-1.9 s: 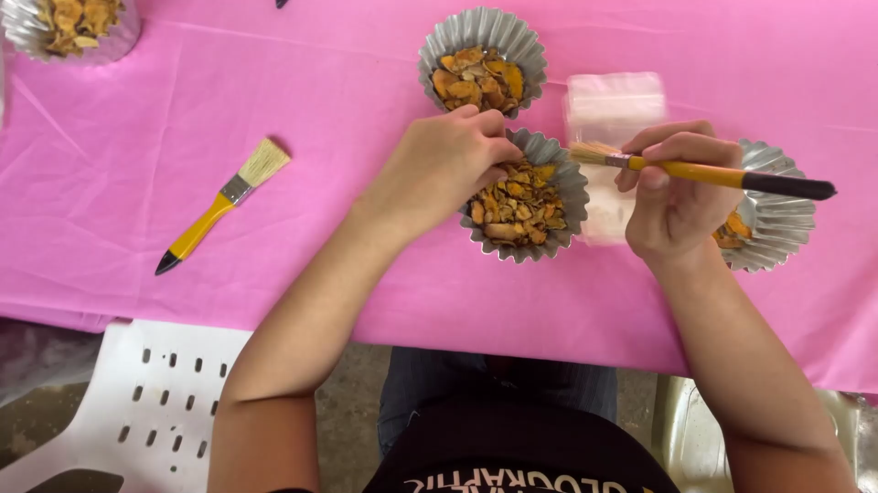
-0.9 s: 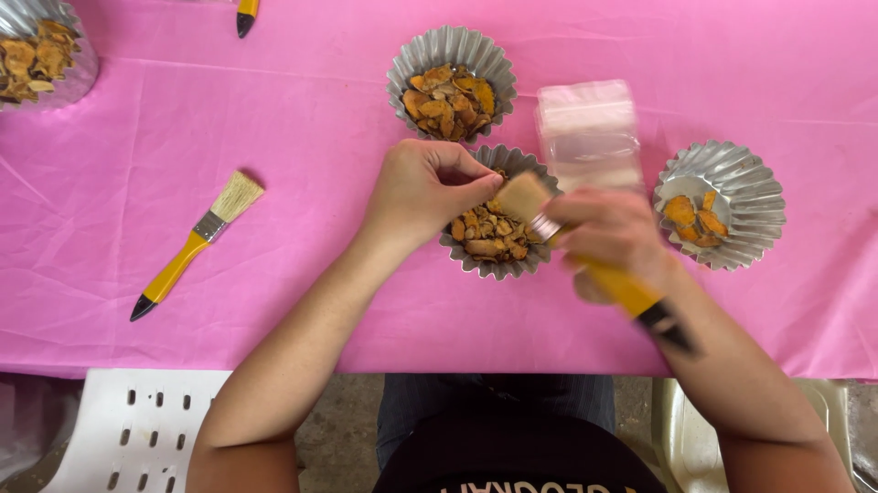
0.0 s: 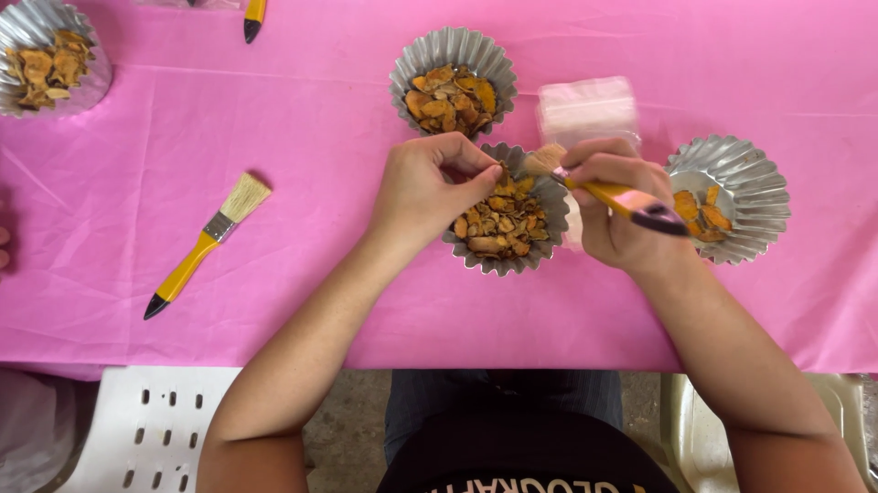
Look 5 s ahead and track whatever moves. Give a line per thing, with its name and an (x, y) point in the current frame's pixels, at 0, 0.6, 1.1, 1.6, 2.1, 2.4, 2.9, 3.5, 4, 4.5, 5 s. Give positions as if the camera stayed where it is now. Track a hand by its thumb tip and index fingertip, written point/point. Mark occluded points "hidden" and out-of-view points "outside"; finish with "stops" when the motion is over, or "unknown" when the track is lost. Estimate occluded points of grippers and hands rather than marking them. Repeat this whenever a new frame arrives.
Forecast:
yellow-handled paintbrush: (604, 190) (720, 136) (641, 156) (662, 203) (627, 163) (606, 169) (641, 209) (655, 196) (601, 248) (567, 212) (604, 222)
left hand: (500, 174)/(496, 168) (510, 185)/(528, 163) (516, 171)/(497, 193) (523, 179)/(501, 200) (506, 161)/(488, 191) (515, 170)/(495, 196) (520, 173)/(497, 199) (510, 161)/(492, 189) (495, 181)/(491, 168) (493, 173)/(498, 165) (488, 170)/(489, 170)
right hand: (574, 186)/(569, 176) (678, 137)/(669, 124) (622, 161)/(610, 152) (629, 212)/(612, 184) (610, 170)/(604, 153) (582, 176)/(582, 162) (611, 212)/(594, 189) (623, 200)/(611, 186) (553, 245)/(564, 239) (545, 206)/(546, 201) (575, 225)/(574, 215)

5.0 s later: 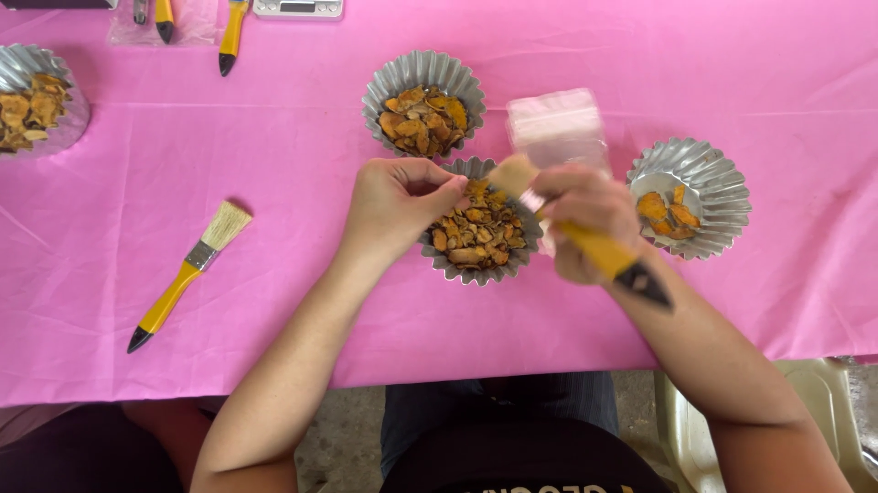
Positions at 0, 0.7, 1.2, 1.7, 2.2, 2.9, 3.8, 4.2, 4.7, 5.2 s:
yellow-handled paintbrush: (576, 229) (570, 238) (517, 307) (531, 375) (550, 290) (619, 209) (619, 215) (596, 229) (603, 230) (546, 200)
small dried turmeric slice: (476, 188) (478, 189) (528, 147) (696, 219) hidden hidden hidden hidden hidden hidden
left hand: (464, 185)/(465, 184) (462, 186)/(466, 191) (517, 140)/(520, 138) (690, 208)/(690, 213) (506, 160)/(511, 155) (455, 213)/(492, 202) (476, 199)/(490, 200) (473, 202)/(480, 202) (475, 193)/(483, 197) (472, 188)/(475, 181)
right hand: (548, 233)/(548, 223) (534, 239)/(538, 232) (501, 313)/(484, 286) (522, 383)/(508, 354) (525, 298)/(522, 273) (594, 208)/(591, 187) (595, 216)/(592, 195) (576, 230)/(568, 210) (577, 233)/(568, 210) (529, 196)/(529, 192)

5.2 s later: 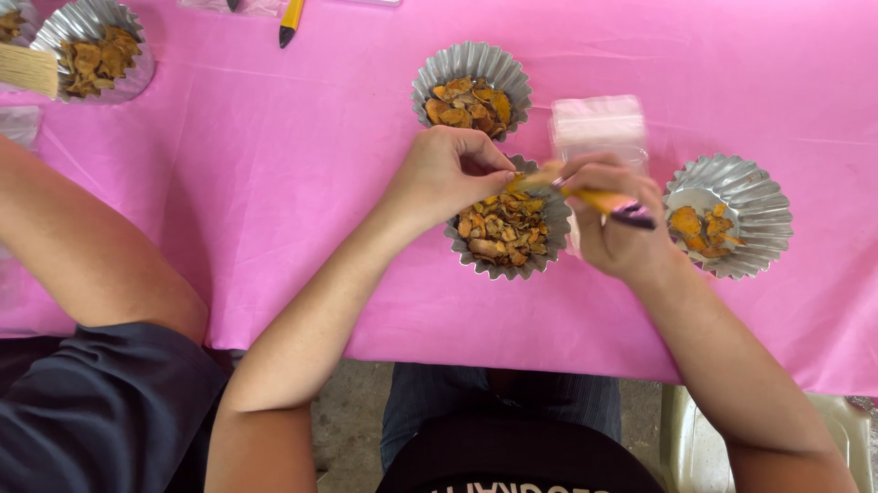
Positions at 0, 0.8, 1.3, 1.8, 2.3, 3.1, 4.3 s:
yellow-handled paintbrush: (583, 196) (594, 246) (564, 215) (618, 228) (578, 252) (693, 186) (712, 289)
round dried turmeric slice: (517, 182) (518, 195) (520, 192) (523, 196) (523, 181) (538, 184) (525, 212)
left hand: (509, 178)/(512, 171) (515, 188)/(518, 178) (512, 190)/(517, 181) (514, 185)/(518, 180) (509, 177)/(524, 168) (520, 167)/(508, 188) (509, 200)/(509, 210)
right hand: (567, 190)/(566, 187) (570, 250)/(566, 232) (548, 224)/(548, 209) (567, 215)/(563, 205) (555, 251)/(557, 230) (664, 188)/(645, 171) (658, 284)/(640, 288)

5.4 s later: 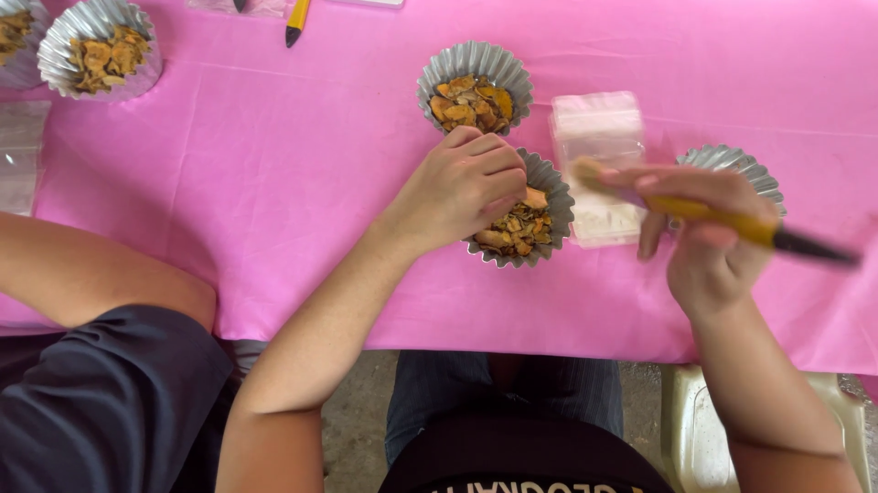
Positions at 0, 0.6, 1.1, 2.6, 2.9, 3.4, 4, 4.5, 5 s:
yellow-handled paintbrush: (707, 212) (630, 164) (681, 143) (656, 172) (676, 161) (638, 150) (615, 165) (713, 149) (577, 209)
round dried turmeric slice: (534, 197) (524, 174) (537, 182) (537, 187) (539, 187) (543, 186) (535, 178) (515, 177) (501, 181)
left hand: (521, 182)/(515, 193) (517, 155)/(503, 175) (504, 151)/(510, 184) (521, 161)/(511, 189) (524, 162)/(513, 189) (523, 162)/(513, 195) (522, 163)/(513, 181) (504, 175)/(502, 177) (488, 187)/(488, 183)
right hand: (711, 231)/(644, 195) (651, 144)/(620, 151) (691, 141)/(658, 134) (683, 183)/(618, 165) (711, 177)/(640, 153) (648, 155)/(615, 144) (621, 173)/(596, 157) (694, 129)/(711, 127) (549, 211)/(557, 203)

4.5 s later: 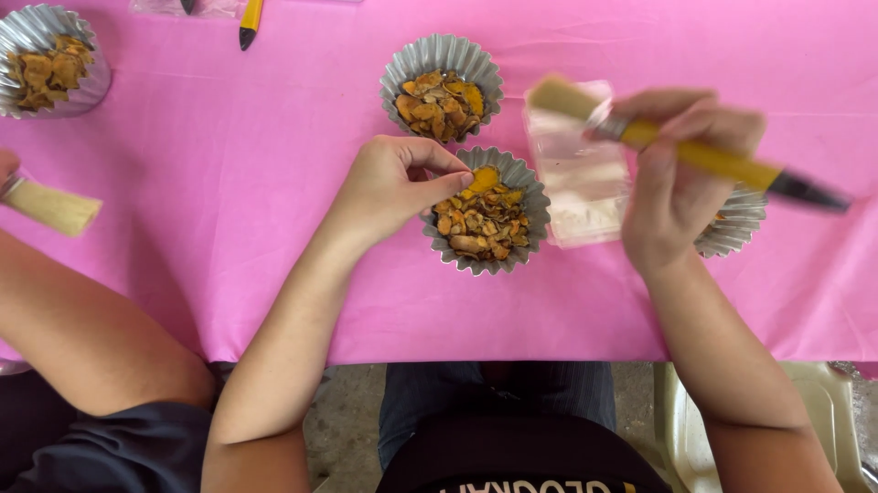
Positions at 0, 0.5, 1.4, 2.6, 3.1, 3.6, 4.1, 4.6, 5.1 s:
yellow-handled paintbrush: (682, 148) (545, 214) (620, 186) (656, 218) (656, 217) (622, 172) (687, 200) (693, 197) (637, 211)
round dried turmeric slice: (483, 179) (470, 184) (454, 222) (515, 192) (509, 189) (513, 187) (544, 210) (545, 208) (539, 202)
left hand: (471, 178)/(469, 180) (456, 191)/(457, 186) (446, 219)/(445, 212) (505, 190)/(492, 205) (499, 187)/(488, 198) (501, 187)/(491, 196) (522, 221)/(528, 216) (520, 220)/(521, 219) (509, 207)/(516, 209)
right hand: (661, 127)/(678, 125) (516, 217)/(525, 208) (611, 235)/(587, 207) (688, 247)/(651, 202) (665, 215)/(657, 213) (620, 156)/(629, 159) (721, 202)/(706, 172) (704, 208)/(713, 170) (631, 201)/(643, 182)

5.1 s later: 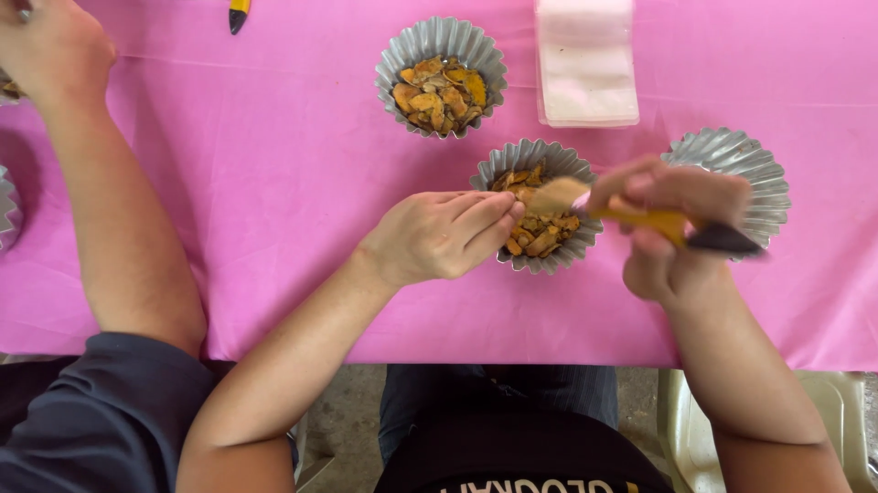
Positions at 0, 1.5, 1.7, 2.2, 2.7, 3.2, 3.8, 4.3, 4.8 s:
yellow-handled paintbrush: (642, 218) (724, 159) (714, 161) (662, 194) (708, 190) (659, 174) (567, 315) (544, 362) (739, 213)
round dried turmeric slice: (538, 203) (515, 165) (529, 193) (530, 207) (535, 217) (532, 216) (530, 153) (731, 196) hidden
left hand: (506, 208)/(513, 211) (498, 176)/(499, 168) (513, 193)/(513, 194) (518, 204)/(489, 228) (528, 213)/(485, 239) (516, 210)/(496, 230) (512, 147)/(511, 157) (709, 176)/(732, 186) (502, 185)/(503, 182)
right hand: (636, 205)/(650, 187) (719, 138)/(811, 101) (726, 162)/(833, 100) (644, 194)/(665, 119) (706, 187)/(739, 133) (655, 167)/(658, 108) (552, 325)/(515, 330) (527, 350)/(487, 376) (724, 211)/(763, 176)

